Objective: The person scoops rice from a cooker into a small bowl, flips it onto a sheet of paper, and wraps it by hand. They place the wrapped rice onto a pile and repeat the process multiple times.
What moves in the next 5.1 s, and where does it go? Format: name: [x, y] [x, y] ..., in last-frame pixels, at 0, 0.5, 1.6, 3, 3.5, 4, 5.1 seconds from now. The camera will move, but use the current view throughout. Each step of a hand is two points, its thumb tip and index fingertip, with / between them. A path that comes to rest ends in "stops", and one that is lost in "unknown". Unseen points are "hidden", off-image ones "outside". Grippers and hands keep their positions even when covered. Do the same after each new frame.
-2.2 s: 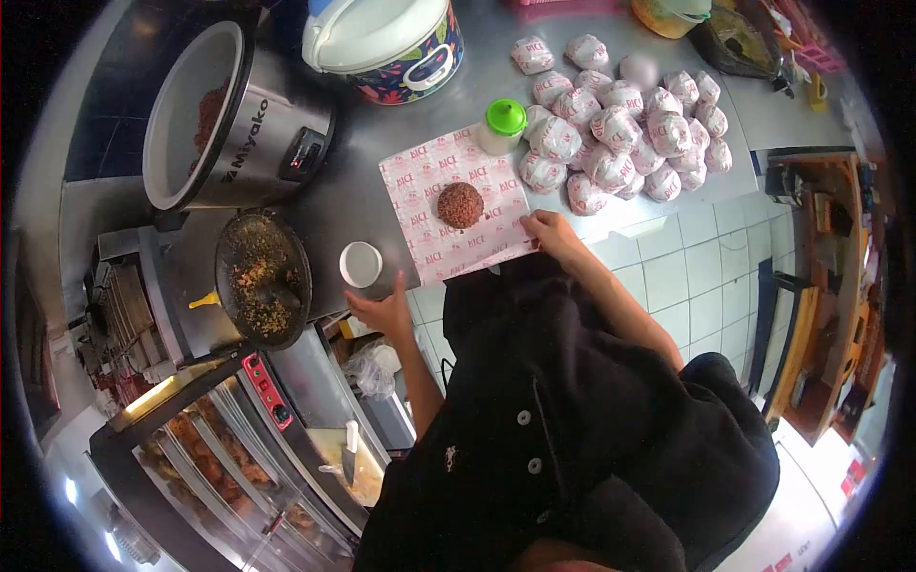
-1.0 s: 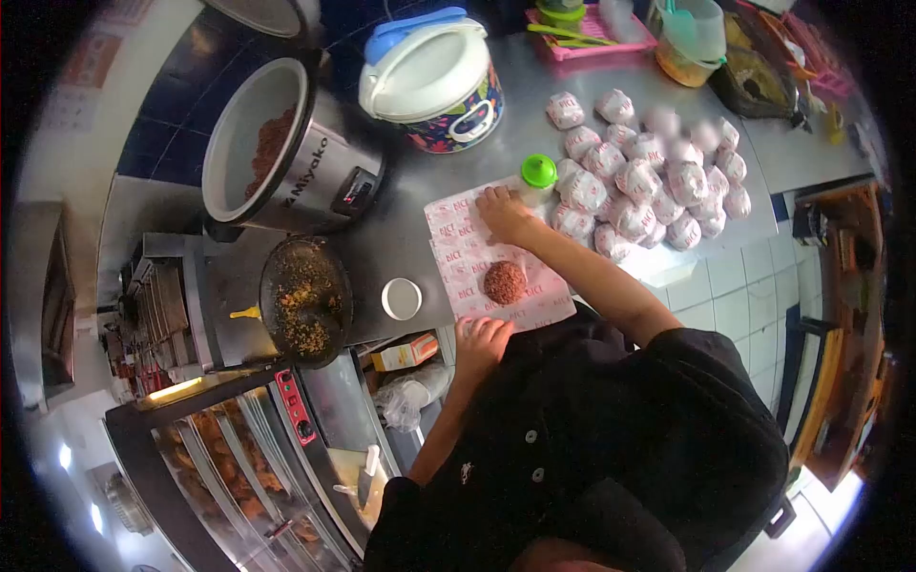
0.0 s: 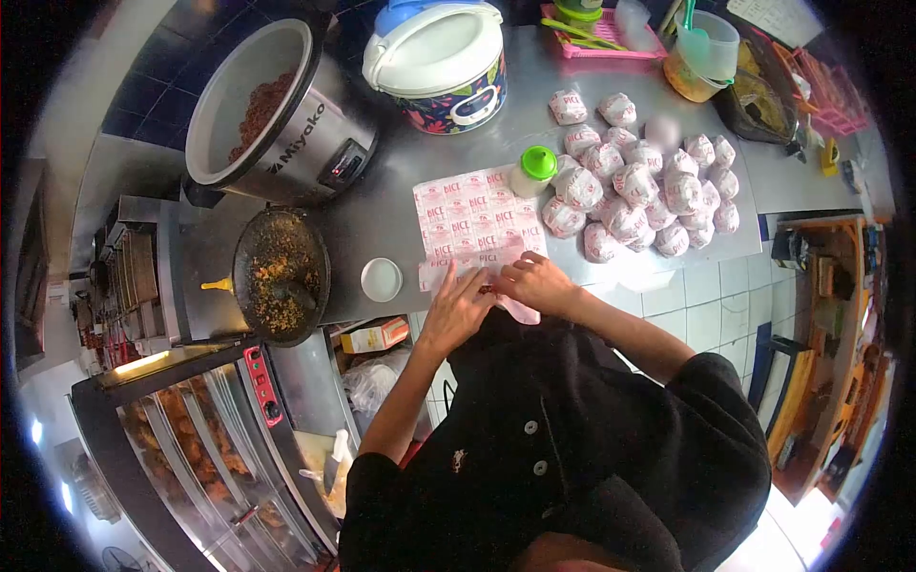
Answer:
small white bowl: [381, 279] [381, 279] [381, 279] [381, 279] [381, 279] [381, 279] [375, 251]
pink-printed rice wrapping paper: [487, 279] [486, 274] [488, 270] [517, 274] [586, 257] [612, 96] hidden
left hand: [490, 304]/[488, 297] [471, 274]/[469, 266] [465, 274]/[461, 251] [500, 286]/[509, 275] [571, 280]/[566, 236] [446, 309]/[419, 290] [373, 272]/[350, 234]
right hand: [505, 293]/[502, 282] [505, 276]/[514, 270] [513, 266]/[514, 256] [538, 263]/[518, 254] [599, 252]/[594, 240] [602, 113]/[615, 85] [428, 47]/[424, 28]

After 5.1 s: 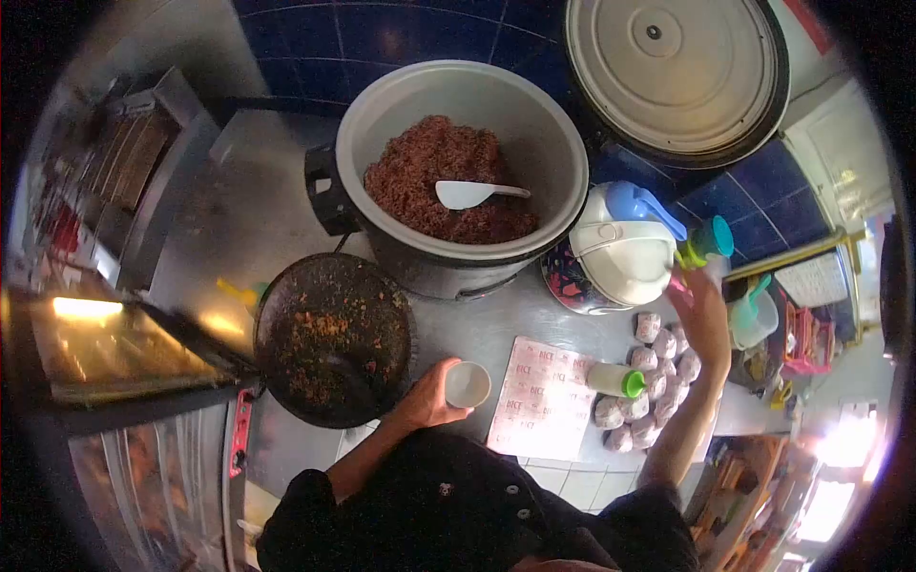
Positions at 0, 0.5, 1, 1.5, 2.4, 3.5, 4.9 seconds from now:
small white bowl: [467, 385] [461, 372] [446, 357] [431, 351] [365, 313] [466, 148] [401, 101]
white rice paddle: [472, 193] [472, 195] [461, 155] [458, 166] [450, 189] [484, 109] hidden
left hand: [467, 410]/[458, 360] [467, 403]/[455, 346] [455, 387]/[439, 332] [443, 379]/[419, 326] [392, 344]/[331, 283] [461, 107]/[464, 131] [367, 78]/[410, 88]
right hand: [669, 294]/[675, 274] [507, 196]/[519, 187] [503, 161]/[508, 157] [455, 129]/[453, 129] [459, 197]/[453, 197] [499, 117]/[514, 127] [515, 169]/[517, 165]

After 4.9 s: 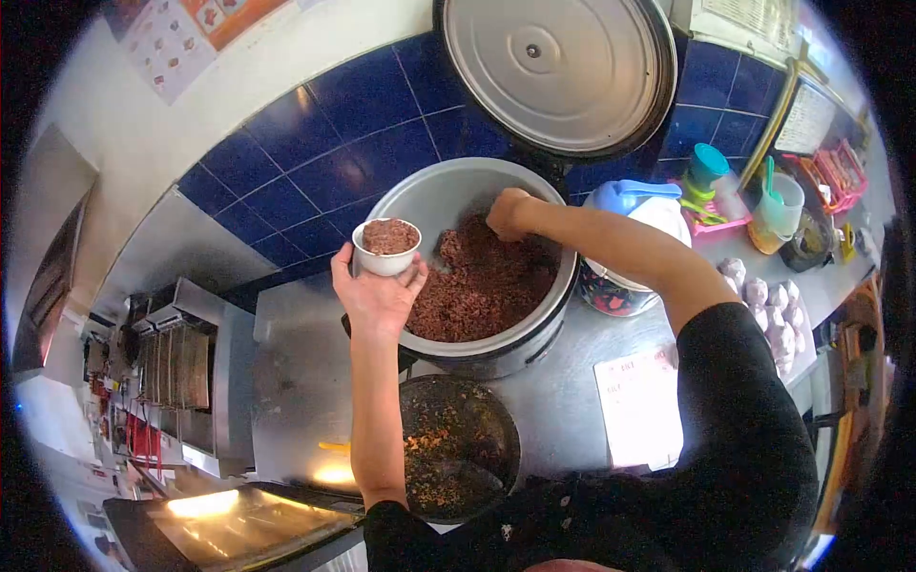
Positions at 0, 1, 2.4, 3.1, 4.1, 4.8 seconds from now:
small white bowl: [386, 247] [394, 257] [453, 250] [439, 255] [408, 250] [379, 239]
white rice paddle: hidden [492, 293] [464, 238] [447, 236] [453, 201] [480, 225]
molded mound of red rice: [388, 236] [396, 249] hidden hidden [409, 242] [380, 227]
left hand: [349, 246]/[386, 231] [355, 251]/[382, 235] [436, 224]/[452, 220] [414, 221]/[444, 212] [382, 232]/[419, 224] [353, 234]/[385, 214]
right hand: [510, 235]/[510, 230] [493, 292]/[500, 280] [484, 256]/[502, 253] [490, 228]/[491, 246] [500, 198]/[498, 215] [515, 212]/[526, 222]

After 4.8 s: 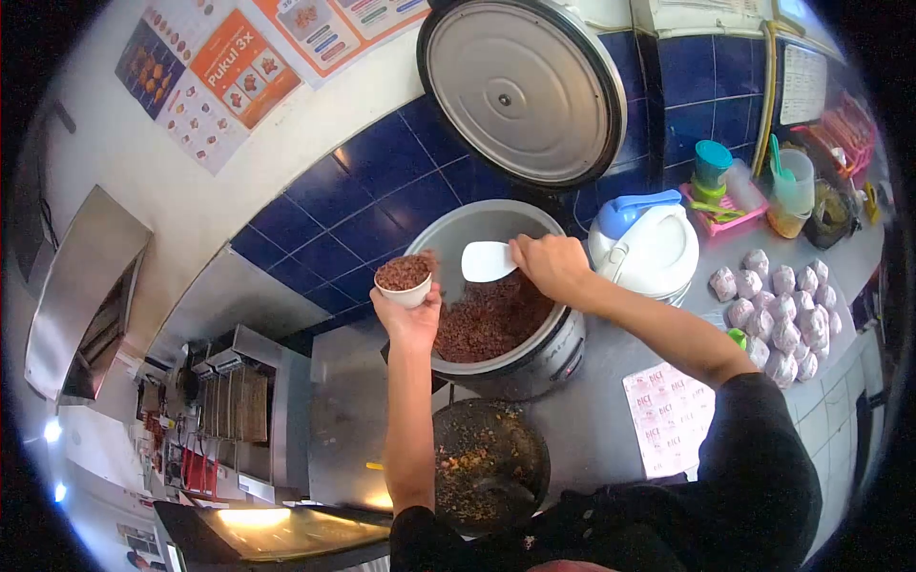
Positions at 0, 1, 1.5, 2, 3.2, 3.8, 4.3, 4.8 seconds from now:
small white bowl: [404, 282] [436, 281] [410, 298] [456, 382] [536, 440] [693, 406] [683, 401] [666, 403]
white rice paddle: [490, 260] [455, 245] [468, 240] [513, 305] [521, 286] stops
molded mound of red rice: [404, 272] [436, 274] [409, 293] [456, 381] [536, 440] hidden hidden [686, 410]
left hand: [382, 279]/[407, 260] [408, 275]/[431, 263] [382, 296]/[408, 278] [426, 375]/[457, 350] [491, 435]/[527, 406] [706, 408]/[693, 392] [703, 410]/[677, 392] [688, 404]/[647, 399]
right hand: [509, 246]/[523, 252] [483, 236]/[494, 253] [488, 240]/[498, 240] [491, 286]/[487, 277] [590, 303]/[579, 300] [753, 423]/[744, 425] [736, 424]/[727, 430] [747, 417]/[738, 422]

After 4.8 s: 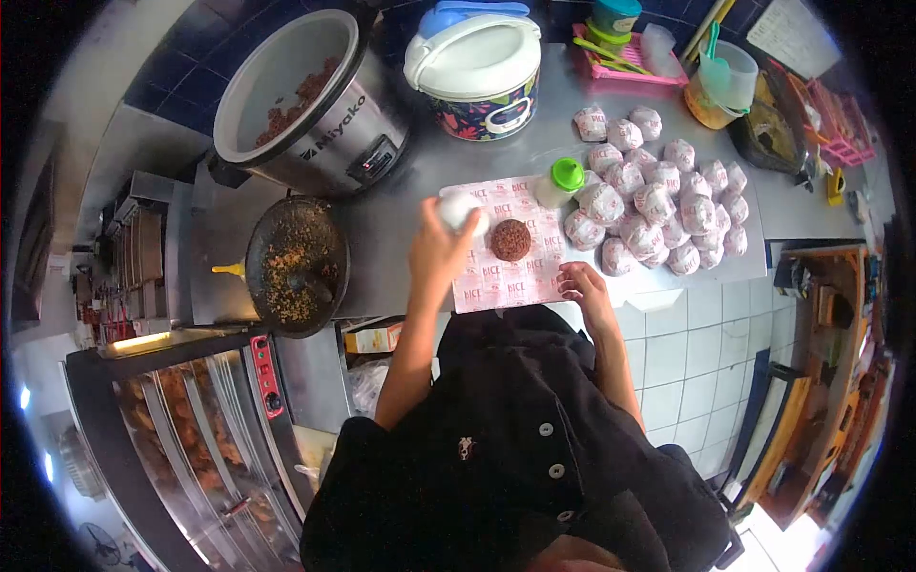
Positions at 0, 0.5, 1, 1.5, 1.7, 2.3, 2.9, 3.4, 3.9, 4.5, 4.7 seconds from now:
small white bowl: [461, 214] [418, 229] [425, 244] stops
left hand: [480, 219]/[436, 204] [430, 243]/[384, 228] [400, 262]/[394, 248] [389, 286]/[390, 273] [358, 269]/[356, 257] [391, 281]/[385, 277] [377, 275]/[372, 272] [352, 274]/[349, 253] [527, 298]/[523, 270] [520, 290]/[526, 277] [521, 298]/[531, 284]
right hand: [573, 269]/[563, 271] [562, 263]/[552, 265] [562, 264]/[553, 266] [571, 271]/[563, 274] [570, 269]/[559, 271] [566, 275]/[564, 273] [571, 278]/[568, 276] [570, 280]/[571, 288] [568, 271]/[560, 282] [627, 251]/[596, 259] [699, 377]/[601, 415]

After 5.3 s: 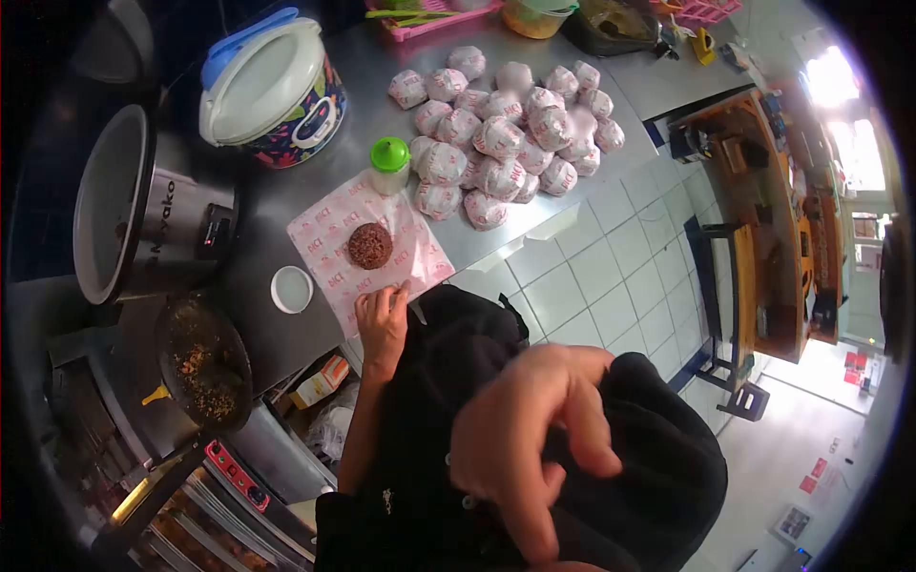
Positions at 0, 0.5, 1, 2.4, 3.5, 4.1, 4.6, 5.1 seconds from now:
pink-printed rice wrapping paper: [369, 249] [368, 250] [378, 263] [386, 270] stops
molded mound of red rice: [369, 246] [372, 246] [386, 263] [388, 269] hidden hidden hidden hidden
left hand: [403, 300]/[407, 284] [397, 301]/[401, 284] [395, 327]/[397, 313] [397, 318]/[395, 307] [361, 278]/[355, 271] [371, 301]/[366, 292] [362, 280]/[354, 261] [370, 291]/[365, 284]
right hand: [598, 467]/[500, 518] [429, 281]/[421, 274] [439, 297]/[436, 289] [390, 248]/[380, 247] [405, 251]/[410, 247] [415, 279]/[405, 257] [415, 258]/[406, 245] [415, 275]/[405, 252]

